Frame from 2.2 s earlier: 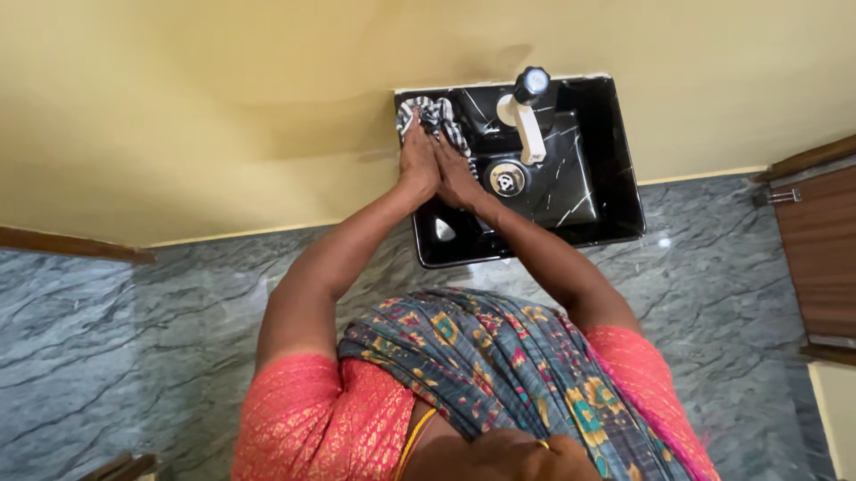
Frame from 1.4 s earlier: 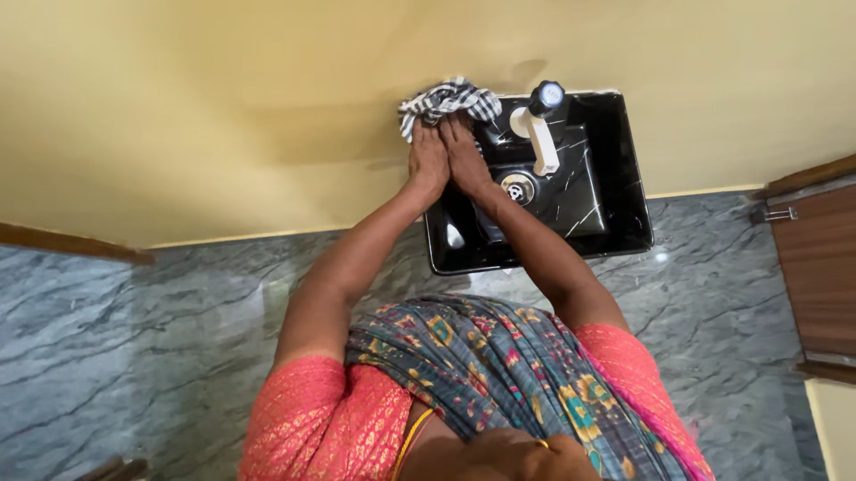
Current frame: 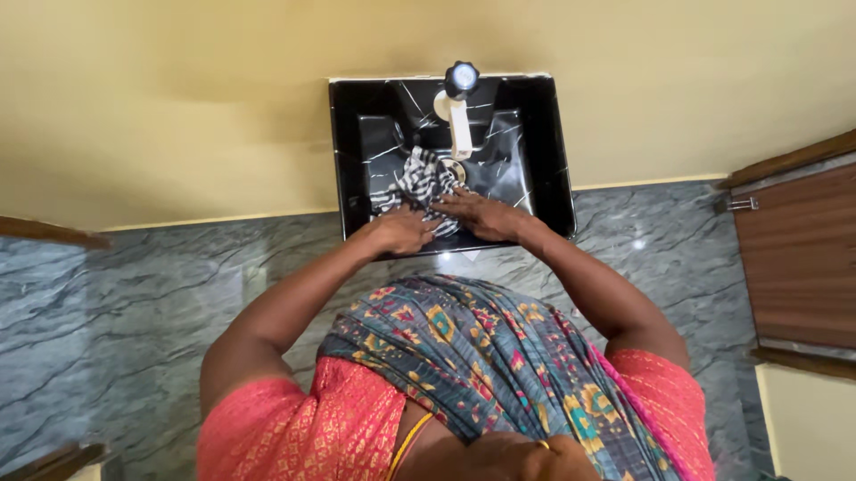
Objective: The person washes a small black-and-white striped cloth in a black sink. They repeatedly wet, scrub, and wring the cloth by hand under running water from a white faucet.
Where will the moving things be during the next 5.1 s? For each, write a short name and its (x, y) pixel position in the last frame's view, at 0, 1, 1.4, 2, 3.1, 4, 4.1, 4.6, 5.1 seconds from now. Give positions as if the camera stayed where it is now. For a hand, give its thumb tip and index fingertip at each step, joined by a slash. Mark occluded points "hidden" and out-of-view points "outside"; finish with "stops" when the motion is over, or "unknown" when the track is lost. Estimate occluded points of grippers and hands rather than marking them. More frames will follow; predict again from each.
black-and-white striped cloth: (419, 187) (468, 151) (495, 202) (444, 187) (474, 163) (458, 162) (454, 163) (467, 163) (484, 134)
left hand: (431, 236)/(435, 219) (468, 186)/(478, 180) (479, 221)/(491, 220) (433, 214)/(424, 214) (468, 112)/(456, 105) (455, 185)/(450, 163) (454, 199)/(452, 163) (470, 207)/(473, 177) (492, 184)/(492, 150)
right hand: (463, 222)/(435, 204) (490, 162)/(486, 154) (516, 212)/(512, 206) (453, 210)/(458, 208) (541, 177)/(532, 149) (485, 191)/(486, 155) (466, 197)/(463, 158) (495, 196)/(478, 164) (503, 154)/(492, 125)

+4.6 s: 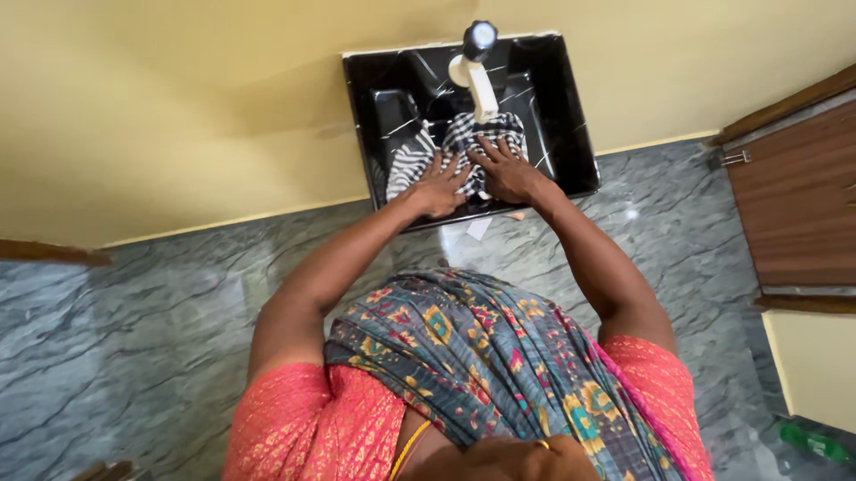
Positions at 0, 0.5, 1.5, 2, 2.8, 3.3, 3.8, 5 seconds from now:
black-and-white striped cloth: (459, 150) (475, 118) (470, 149) (460, 123) (452, 121) (489, 172) (448, 187) (465, 180)
left hand: (465, 195)/(466, 163) (486, 170)/(484, 134) (498, 198)/(487, 171) (486, 169)/(475, 134) (464, 173)/(459, 172) (489, 213)/(486, 214) (442, 198)/(428, 206) (486, 219)/(481, 203)
right hand: (489, 181)/(471, 150) (495, 138)/(482, 109) (500, 173)/(494, 158) (495, 151)/(486, 106) (470, 160)/(464, 146) (505, 202)/(504, 192) (465, 197)/(459, 191) (491, 202)/(497, 198)

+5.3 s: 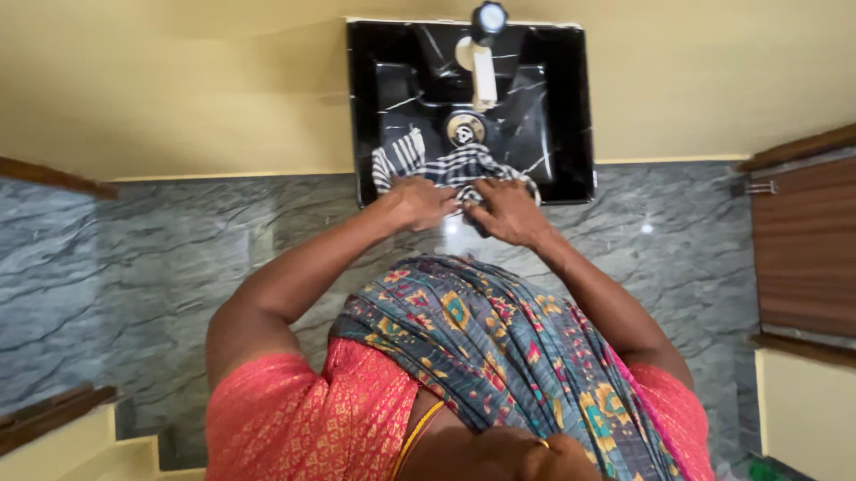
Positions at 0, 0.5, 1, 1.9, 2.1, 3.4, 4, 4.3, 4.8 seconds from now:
black-and-white striped cloth: (452, 167) (416, 156) (416, 85) (463, 138) (484, 133) (480, 155) (419, 154) (455, 154) (513, 152)
left hand: (453, 206)/(448, 196) (396, 183)/(394, 175) (391, 105)/(389, 92) (456, 194)/(459, 174) (480, 186)/(482, 162) (465, 184)/(470, 180) (412, 183)/(400, 183) (437, 194)/(446, 172) (496, 198)/(508, 159)
right hand: (466, 207)/(476, 193) (401, 189)/(408, 151) (405, 133)/(406, 80) (481, 184)/(470, 151) (497, 174)/(494, 133) (506, 173)/(512, 177) (414, 186)/(414, 164) (478, 195)/(465, 162) (520, 202)/(519, 165)

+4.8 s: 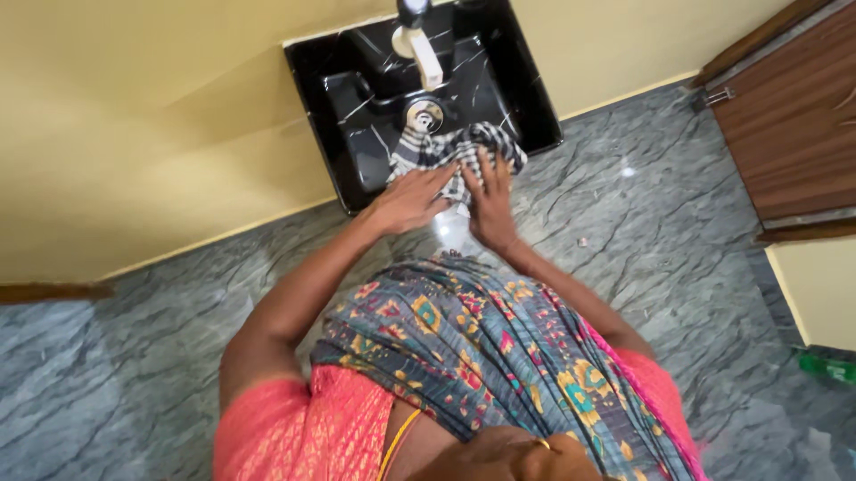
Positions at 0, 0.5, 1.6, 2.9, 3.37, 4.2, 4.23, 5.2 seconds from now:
black-and-white striped cloth: (455, 154) (490, 141) (496, 144) (462, 193) (475, 185) (537, 148) (538, 149) (475, 181)
left hand: (449, 203)/(452, 162) (496, 176)/(521, 144) (500, 188)/(524, 153) (465, 241)/(494, 205) (488, 232)/(514, 193) (547, 196)/(575, 162) (545, 198)/(573, 163) (445, 223)/(446, 193)
right hand: (476, 199)/(463, 165) (482, 190)/(505, 167) (504, 192)/(526, 176) (434, 250)/(453, 232) (464, 233)/(472, 217) (517, 197)/(534, 184) (512, 198)/(527, 186) (474, 239)/(449, 201)

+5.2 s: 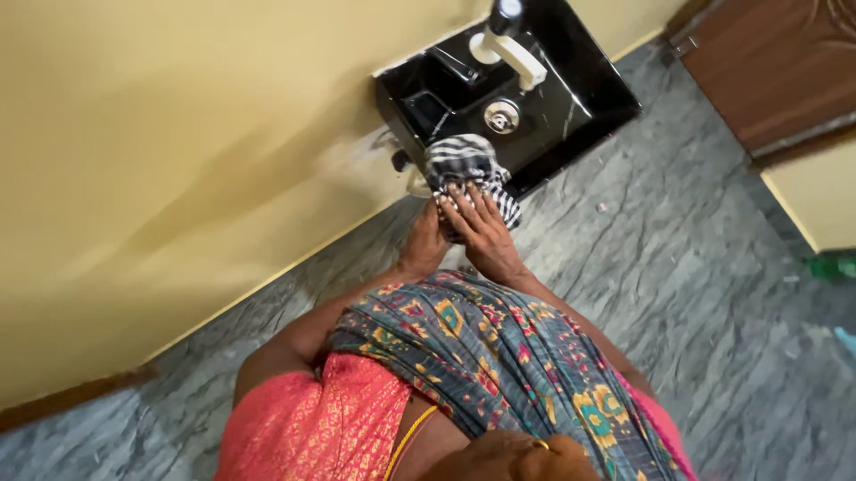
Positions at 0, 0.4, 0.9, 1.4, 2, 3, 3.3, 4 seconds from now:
black-and-white striped cloth: (469, 176) (417, 156) (367, 123) (388, 160) (385, 168) (432, 156) (441, 140) (440, 135)
left hand: (448, 222)/(444, 193) (404, 190)/(374, 184) (362, 169)/(351, 159) (381, 164)/(380, 137) (358, 122)/(364, 115) (397, 169)/(401, 145) (428, 167)/(413, 137) (445, 179)/(425, 143)
right hand: (478, 233)/(447, 200) (398, 206)/(374, 184) (351, 173)/(344, 156) (403, 155)/(390, 131) (408, 164)/(405, 149) (454, 168)/(449, 160) (429, 169)/(418, 135) (437, 161)/(424, 133)

